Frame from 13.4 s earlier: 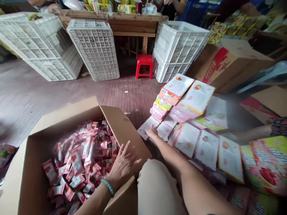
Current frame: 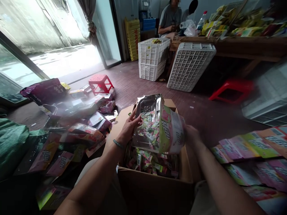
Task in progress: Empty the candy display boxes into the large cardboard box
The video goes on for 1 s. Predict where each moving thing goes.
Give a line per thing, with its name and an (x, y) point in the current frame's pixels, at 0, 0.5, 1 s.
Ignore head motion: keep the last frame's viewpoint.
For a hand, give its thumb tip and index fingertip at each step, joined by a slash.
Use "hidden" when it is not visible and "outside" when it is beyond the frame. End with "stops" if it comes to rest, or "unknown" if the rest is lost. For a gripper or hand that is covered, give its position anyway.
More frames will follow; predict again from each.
green and pink clear plastic candy display box: (157, 125) (143, 121) (126, 115)
right hand: (179, 121)/(180, 126) (188, 124)/(191, 129) (202, 131)/(204, 137)

